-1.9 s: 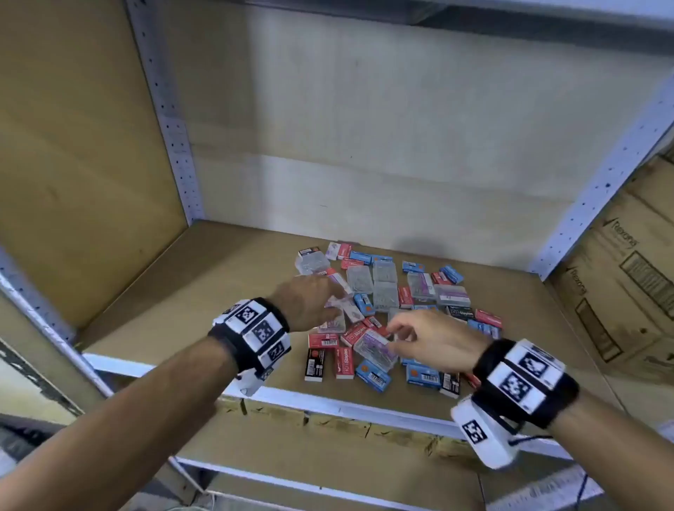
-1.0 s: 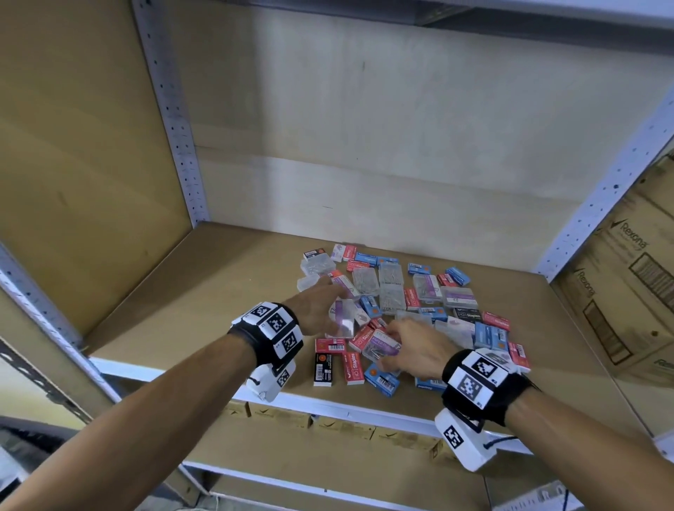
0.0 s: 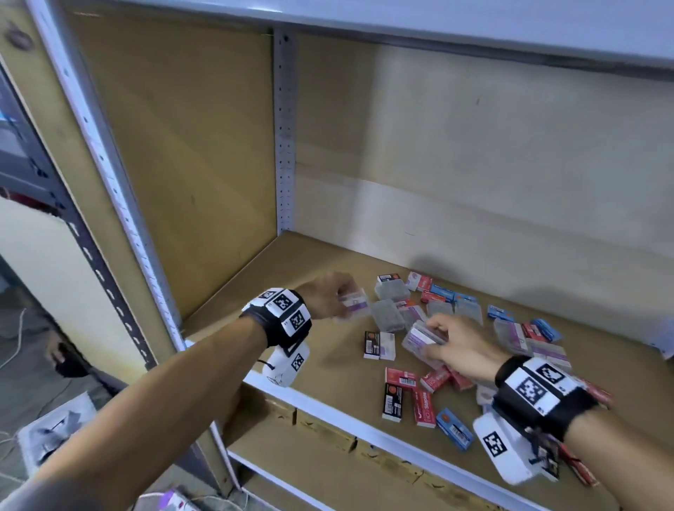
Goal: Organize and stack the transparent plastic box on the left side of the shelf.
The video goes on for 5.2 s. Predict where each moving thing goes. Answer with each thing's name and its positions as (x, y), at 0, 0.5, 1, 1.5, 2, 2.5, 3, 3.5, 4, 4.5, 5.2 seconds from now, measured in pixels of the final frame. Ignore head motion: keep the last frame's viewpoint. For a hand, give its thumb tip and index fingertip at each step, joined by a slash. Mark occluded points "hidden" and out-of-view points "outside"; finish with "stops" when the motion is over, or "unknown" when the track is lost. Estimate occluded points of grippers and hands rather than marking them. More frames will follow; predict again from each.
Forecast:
clear plastic box with purple label: (355, 303) (313, 289) (316, 279) (318, 272) stops
clear plastic box with purple label: (423, 342) (349, 296) (347, 287) (348, 281) (350, 279) stops
left hand: (349, 313)/(352, 298) (305, 291)/(317, 280) (307, 279)/(321, 268) (314, 274)/(324, 264) (311, 271)/(326, 261) (308, 272)/(323, 245) (341, 263)/(355, 233) (385, 298)/(389, 278) (399, 327)/(395, 303) (398, 314)/(395, 309) (392, 292)/(389, 293)
right hand: (418, 349)/(420, 337) (355, 301)/(350, 289) (355, 291)/(351, 284) (357, 285)/(353, 278) (357, 284)/(355, 275) (363, 284)/(361, 267) (405, 272)/(400, 262) (416, 298)/(417, 294) (408, 331)/(423, 325) (419, 337)/(427, 327) (418, 328)/(428, 313)

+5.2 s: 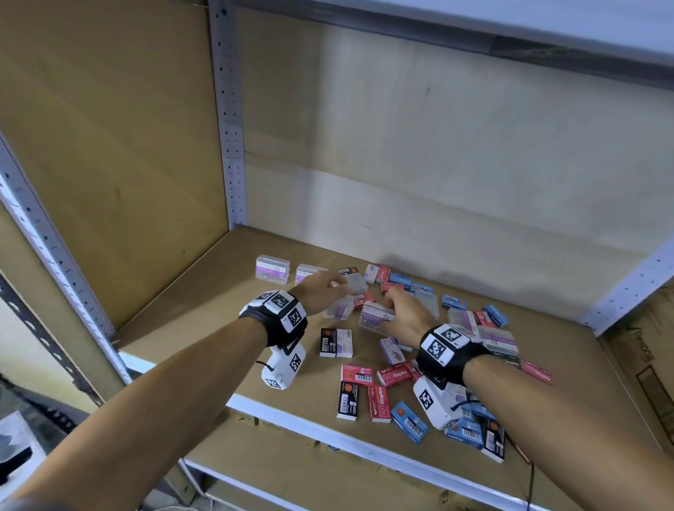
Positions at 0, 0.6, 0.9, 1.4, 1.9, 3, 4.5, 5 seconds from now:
clear plastic box with purple label: (340, 308) (340, 305) (336, 304) (326, 304) (297, 303) (270, 288) hidden (264, 284)
clear plastic box with purple label: (376, 317) (376, 318) (376, 318) (369, 314) (356, 305) (299, 294) stops
left hand: (348, 288)/(346, 288) (342, 283)/(354, 290) (334, 284)/(346, 293) (321, 305)/(325, 292) (285, 303)/(303, 290) (254, 280)/(277, 275) (323, 271)/(329, 251) (358, 285)/(363, 269)
right hand: (374, 323)/(385, 307) (380, 323)/(381, 305) (377, 322)/(378, 303) (375, 322)/(373, 305) (363, 313)/(360, 294) (307, 302)/(306, 290) (364, 294)/(369, 290) (392, 313)/(399, 297)

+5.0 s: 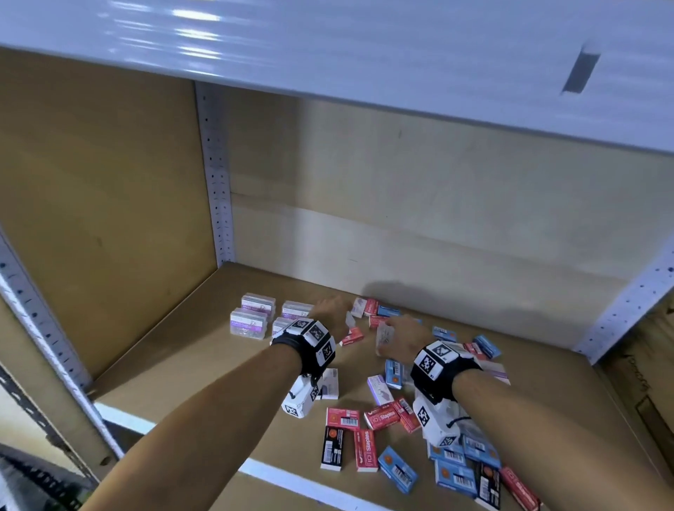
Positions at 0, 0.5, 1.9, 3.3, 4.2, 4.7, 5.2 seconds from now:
clear plastic box with purple label: (341, 322) (350, 323) (358, 324) (251, 339) (233, 354) (238, 344) (242, 343)
clear plastic box with purple label: (385, 337) (383, 342) (396, 336) (307, 345) (278, 363) (276, 349) (277, 348)
left hand: (343, 321)/(349, 304) (345, 329)/(346, 313) (348, 324)/(360, 307) (246, 338)/(259, 323) (232, 358)/(229, 339) (227, 339)/(244, 328) (234, 339)/(245, 328)
right hand: (379, 350)/(386, 332) (376, 358)/(384, 332) (396, 344)/(399, 321) (303, 361)/(308, 345) (270, 379)/(277, 364) (272, 359)/(274, 340) (285, 354)/(277, 341)

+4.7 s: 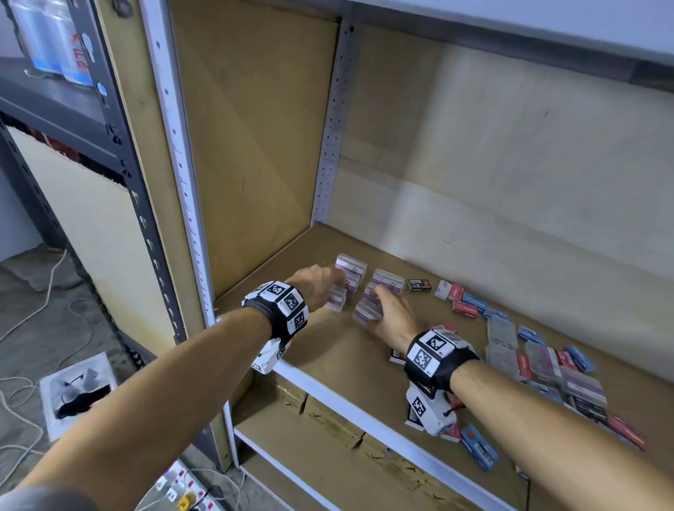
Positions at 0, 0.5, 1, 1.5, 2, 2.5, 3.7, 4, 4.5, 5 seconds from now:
clear plastic box with purple label: (502, 332) (502, 332) (502, 332) (502, 332) (502, 332) (502, 332) (505, 331) (491, 334) (493, 324) (492, 322)
clear plastic box with purple label: (543, 361) (543, 361) (543, 361) (543, 361) (543, 360) (543, 358) (531, 352) (533, 358) (537, 363) (540, 362)
left hand: (326, 291)/(341, 284) (332, 292)/(342, 284) (335, 292)/(344, 283) (341, 281)/(350, 270) (432, 296)/(437, 294) (495, 329)/(501, 323) (511, 344)/(507, 319) (502, 327)/(497, 326) (492, 313)/(491, 317) (481, 319)/(489, 308)
right hand: (366, 317)/(370, 301) (376, 316)/(370, 303) (373, 312)/(371, 299) (379, 305)/(383, 288) (481, 327)/(479, 324) (549, 364)/(563, 372) (538, 368)/(543, 367) (544, 371)/(555, 357) (541, 372)/(550, 362) (544, 372)/(551, 362)

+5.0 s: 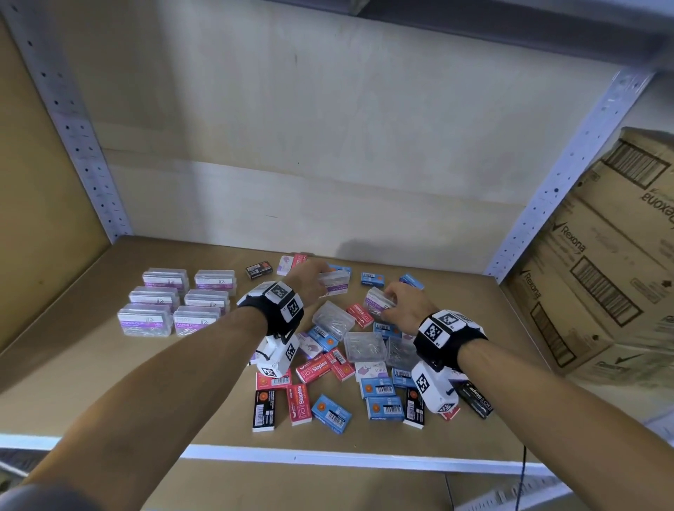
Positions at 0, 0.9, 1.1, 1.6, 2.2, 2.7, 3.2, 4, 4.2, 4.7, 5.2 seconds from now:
clear plastic box with purple label: (335, 281) (256, 291) (214, 299) (133, 354) (129, 345) (132, 351) (131, 350) (131, 347) stops
clear plastic box with purple label: (379, 302) (307, 290) (271, 304) (195, 350) (192, 356) (186, 351) (184, 346) stops
left hand: (321, 284)/(327, 269) (249, 292)/(254, 275) (211, 297)/(217, 277) (125, 354)/(139, 333) (119, 355)/(135, 329) (118, 346)/(137, 325) (122, 347)/(134, 332) (128, 339)/(139, 319) (142, 315)/(153, 302) (262, 287)/(272, 284) (340, 327)/(351, 314)
right hand: (379, 312)/(384, 300) (312, 305)/(312, 292) (280, 318)/(276, 303) (208, 356)/(207, 339) (203, 363)/(198, 347) (196, 356)/(195, 341) (194, 354)/(189, 339) (188, 354)/(188, 336) (176, 349)/(196, 328) (323, 313)/(321, 292) (376, 353)/(372, 339)

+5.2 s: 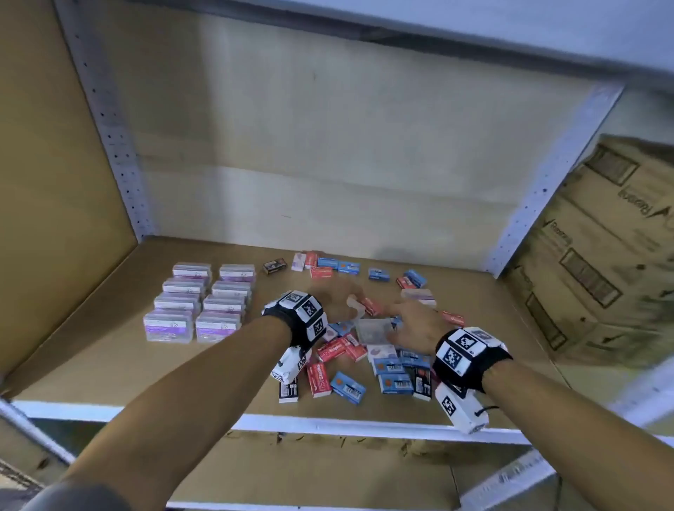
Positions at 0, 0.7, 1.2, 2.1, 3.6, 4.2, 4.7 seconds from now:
clear plastic box with purple label: (355, 306) (350, 310) (345, 302) (349, 294) (154, 362) (150, 353) (162, 353)
clear plastic box with purple label: (374, 331) (375, 332) (379, 318) (377, 311) (227, 360) (222, 358) (213, 351)
left hand: (353, 313)/(362, 303) (350, 311)/(351, 300) (343, 284)/(339, 295) (338, 302)/(338, 293) (153, 361)/(168, 337) (144, 359)/(163, 333) (151, 351)/(164, 335)
right hand: (387, 334)/(382, 323) (378, 335)/(374, 322) (386, 303)/(385, 318) (381, 315)/(378, 306) (233, 365)/(231, 351) (226, 361)/(228, 344) (218, 355)/(222, 339)

